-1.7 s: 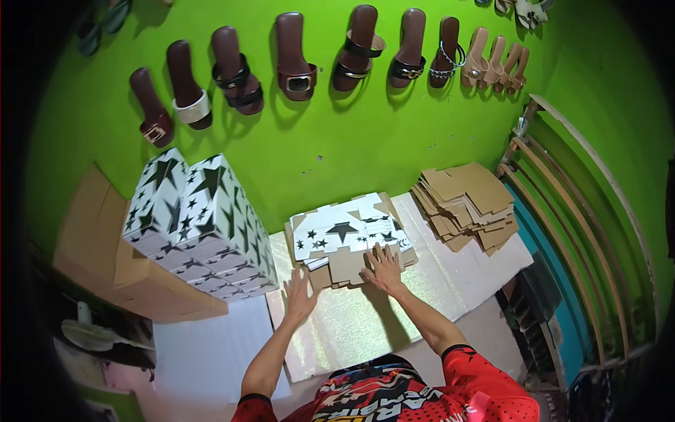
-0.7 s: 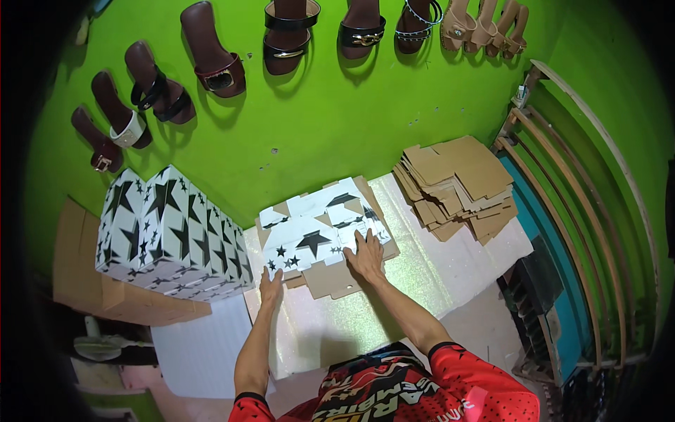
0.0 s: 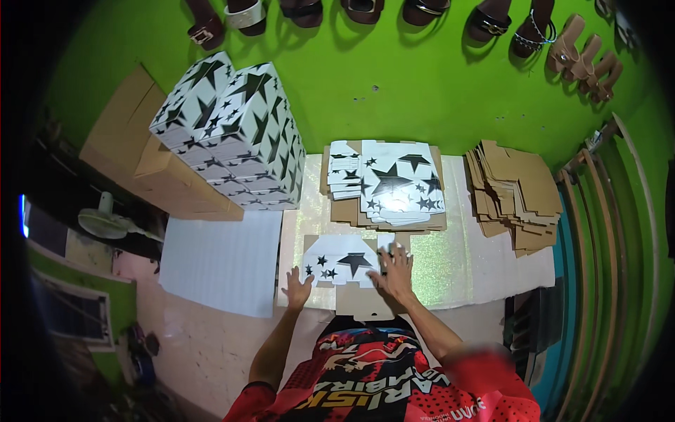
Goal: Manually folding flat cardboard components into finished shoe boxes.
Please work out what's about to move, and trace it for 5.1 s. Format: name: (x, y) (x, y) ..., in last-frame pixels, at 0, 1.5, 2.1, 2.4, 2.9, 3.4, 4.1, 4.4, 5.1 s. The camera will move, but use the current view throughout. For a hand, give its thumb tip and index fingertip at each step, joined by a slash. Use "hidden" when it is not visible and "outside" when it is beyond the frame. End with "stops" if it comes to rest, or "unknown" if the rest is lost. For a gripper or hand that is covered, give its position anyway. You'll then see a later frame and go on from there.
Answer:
white shoe box with black stars: (353, 269) (312, 276) (326, 268) (329, 272) (334, 276) (336, 277) (341, 274) (336, 274) (342, 278)
left hand: (314, 277)/(295, 267) (315, 273)/(320, 271) (303, 263)/(303, 258) (326, 253)/(328, 233) (315, 258)/(310, 226) (316, 264)/(295, 239) (318, 254)/(313, 246) (317, 255)/(315, 250) (321, 258)/(312, 239)
right hand: (372, 272)/(385, 248) (326, 283)/(334, 271) (375, 263)/(387, 238) (351, 296)/(382, 282) (379, 258)/(387, 247) (372, 266)/(389, 250) (368, 247)/(373, 236) (351, 274)/(356, 254) (349, 313)/(356, 289)

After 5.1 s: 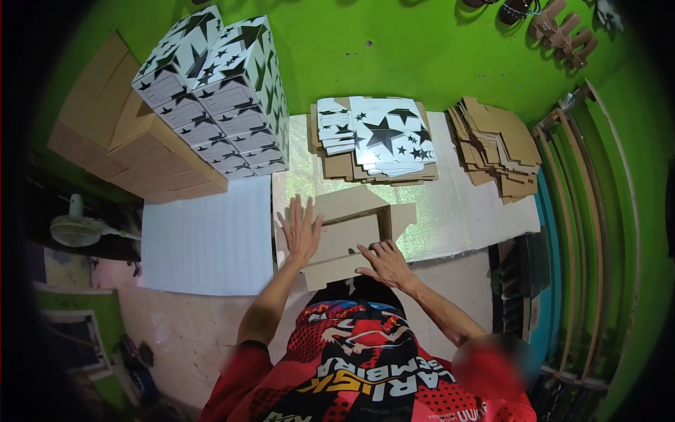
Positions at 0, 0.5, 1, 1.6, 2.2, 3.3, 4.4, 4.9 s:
white shoe box with black stars: (346, 234) (342, 232) (349, 232) (354, 228) (354, 226) (354, 219) stops
left hand: (319, 219)/(307, 200) (327, 234)/(322, 211) (343, 240)/(329, 213) (342, 236)/(328, 212) (327, 230)/(314, 207) (322, 234)/(288, 214) (370, 244)/(357, 213) (367, 248)/(358, 215)
right hand: (358, 271)/(361, 245) (352, 268)/(358, 249) (355, 264)/(357, 239) (361, 234)/(371, 206) (366, 244)/(372, 219) (385, 224)/(409, 196) (398, 224)/(421, 215) (367, 246)/(375, 214)

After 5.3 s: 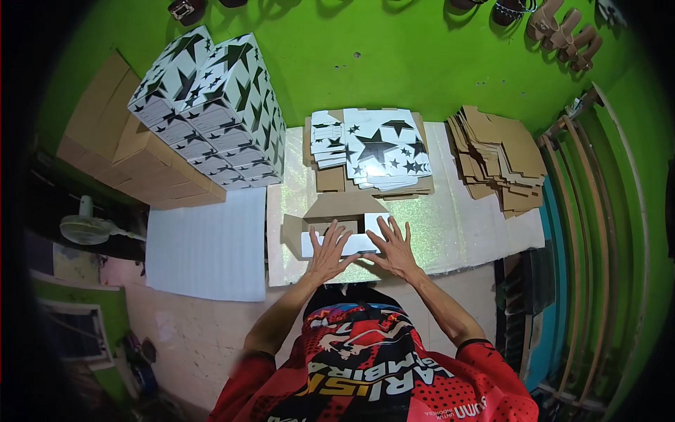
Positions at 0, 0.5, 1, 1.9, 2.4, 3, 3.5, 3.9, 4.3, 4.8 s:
left hand: (359, 257)/(350, 232) (359, 251)/(350, 227) (359, 251)/(350, 226) (318, 250)/(308, 224) (330, 257)/(326, 223) (332, 256)/(321, 219) (316, 222)/(306, 200) (317, 233)/(306, 211) (320, 240)/(311, 220) unknown
right hand: (365, 257)/(368, 231) (362, 245)/(372, 213) (366, 258)/(369, 222) (361, 251)/(366, 220) (350, 252)/(351, 223) (351, 254)/(352, 220) (371, 218)/(376, 191) (369, 221)/(372, 204) (362, 229)/(369, 217) (352, 226)/(359, 203)

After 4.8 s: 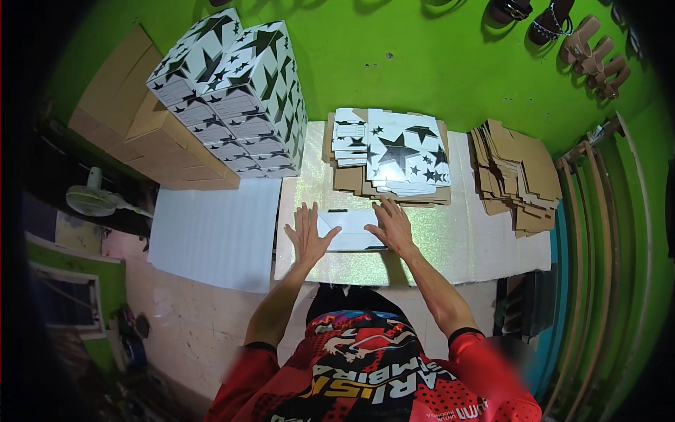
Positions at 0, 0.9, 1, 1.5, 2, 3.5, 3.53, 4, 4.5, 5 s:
white shoe box with black stars: (352, 230) (353, 232) (353, 229) (347, 233) (349, 231) (335, 244) (335, 242) (341, 230) stops
right hand: (364, 228)/(375, 205) (363, 256)/(365, 209) (365, 252)/(371, 205) (364, 259)/(366, 214) (390, 208)/(405, 202) (363, 238)/(355, 216) (363, 232)/(356, 211) (370, 198)/(381, 170) (378, 261)/(391, 244) (386, 256)/(387, 247)

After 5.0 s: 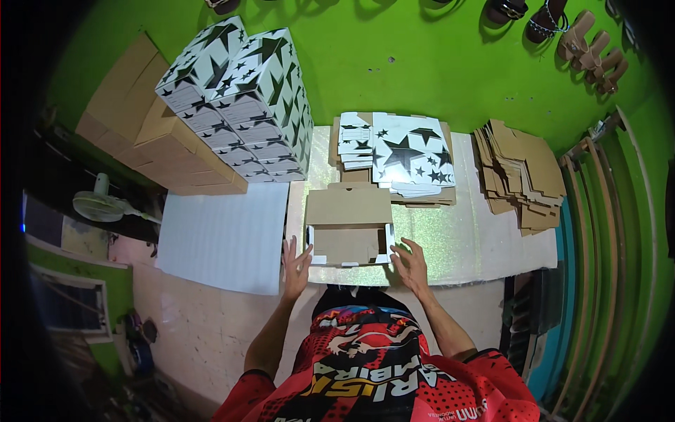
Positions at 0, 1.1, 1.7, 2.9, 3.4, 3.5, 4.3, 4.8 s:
left hand: (310, 258)/(310, 245) (296, 237)/(299, 225) (333, 272)/(334, 249) (334, 237)/(336, 223) (343, 236)/(341, 219) (341, 244)/(342, 227) (342, 261)/(322, 233) (346, 286)/(330, 250)
right hand: (392, 256)/(392, 247) (400, 230)/(392, 223) (367, 273)/(364, 250) (356, 241)/(359, 226) (353, 230)/(359, 212) (353, 239)/(359, 220) (363, 292)/(351, 260) (358, 283)/(346, 255)

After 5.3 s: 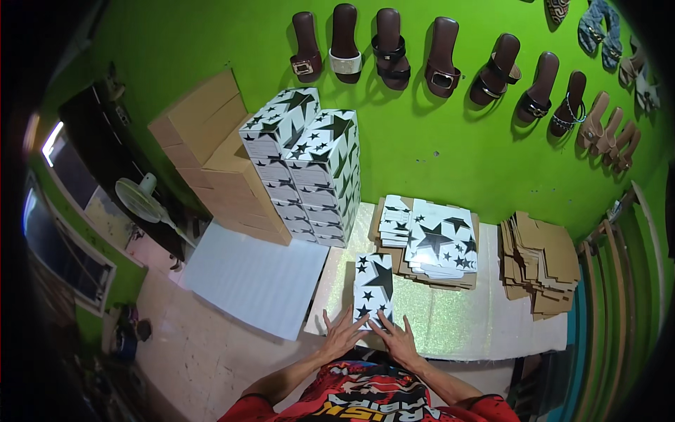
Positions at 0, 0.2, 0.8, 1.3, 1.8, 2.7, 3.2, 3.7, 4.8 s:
white shoe box with black stars: (373, 290) (372, 275) (333, 119) (329, 115) (330, 113) (309, 122) stops
flat star-printed shoe box blank: (433, 238) (433, 238) (433, 238) (433, 238) (433, 238) (433, 238) (433, 238) (435, 238) (388, 274)
left hand: (366, 334)/(369, 316) (361, 330)/(365, 310) (310, 174)/(307, 140) (299, 155)/(296, 122) (293, 151)/(293, 124) (398, 282)/(410, 256) (417, 277)/(418, 250) (413, 282)/(417, 252) (359, 263)/(347, 253)
right hand: (386, 340)/(369, 322) (387, 335)/(365, 317) (342, 180)/(317, 149) (329, 152)/(320, 127) (327, 152)/(319, 125) (419, 258)/(432, 242) (424, 238)/(429, 221) (429, 229)/(430, 206) (392, 289)/(384, 277)

